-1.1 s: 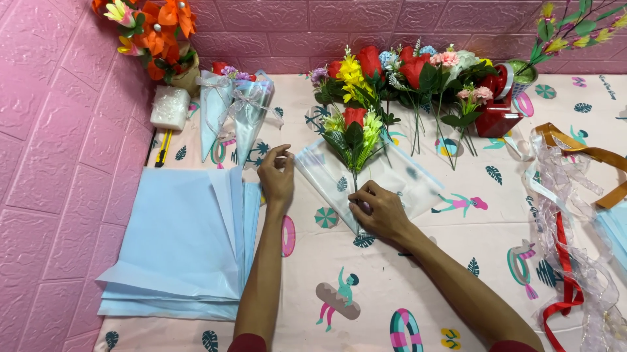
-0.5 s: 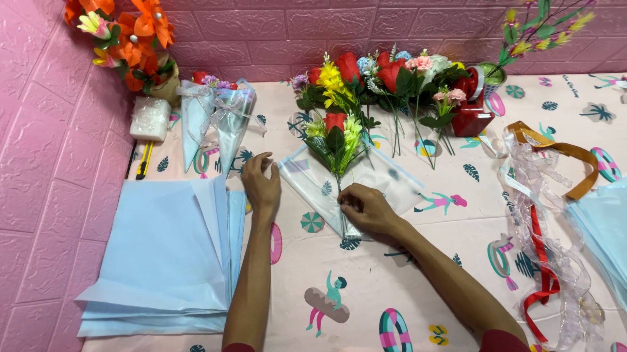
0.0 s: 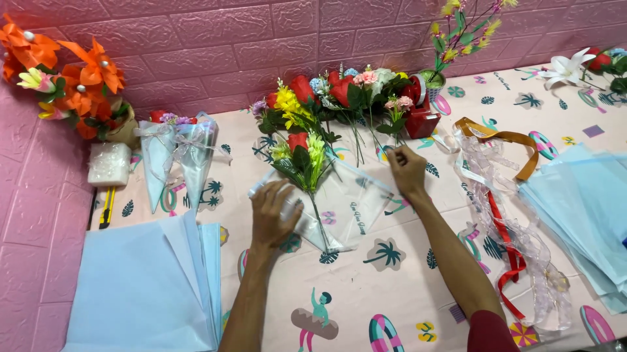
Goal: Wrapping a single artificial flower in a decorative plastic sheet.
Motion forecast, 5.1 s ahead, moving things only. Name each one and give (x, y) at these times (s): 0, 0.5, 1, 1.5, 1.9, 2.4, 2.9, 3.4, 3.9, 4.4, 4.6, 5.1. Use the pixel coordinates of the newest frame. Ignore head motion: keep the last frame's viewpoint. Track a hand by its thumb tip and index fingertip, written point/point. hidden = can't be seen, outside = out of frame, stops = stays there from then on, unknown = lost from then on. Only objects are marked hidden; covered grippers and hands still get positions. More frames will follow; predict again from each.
clear plastic wrapping sheet: (325, 200) (323, 203) (318, 201) (317, 196) (313, 196) (309, 193) stops
left hand: (303, 203)/(295, 187) (318, 220)/(314, 204) (336, 249)/(329, 245) (331, 242)/(326, 240) (327, 248)/(325, 247) (324, 251)/(323, 248) (324, 251)/(326, 247) (321, 241)/(325, 240) (322, 239)/(324, 238) (320, 232)/(322, 220) (330, 227)/(327, 225) (336, 227)/(345, 218)
right hand: (388, 151)/(389, 158) (422, 146)/(422, 143) (408, 148)/(407, 146) (333, 239)/(330, 237) (329, 241)/(323, 242) (327, 231)/(325, 233) (324, 228)/(323, 226) (328, 217)/(329, 209) (359, 173)/(361, 173) (359, 177)/(366, 181) stops

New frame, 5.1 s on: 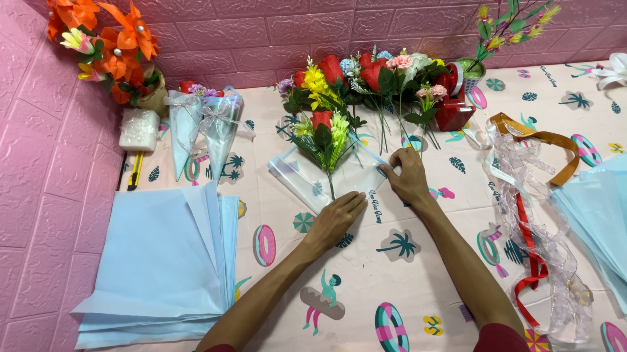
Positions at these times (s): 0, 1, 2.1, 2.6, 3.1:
left hand: (355, 211)/(366, 202) (368, 233)/(367, 198) (370, 236)/(367, 199) stops
right hand: (382, 165)/(392, 165) (374, 169)/(377, 160) (389, 162)/(393, 167) (388, 164)/(393, 165) (368, 176)/(375, 169)

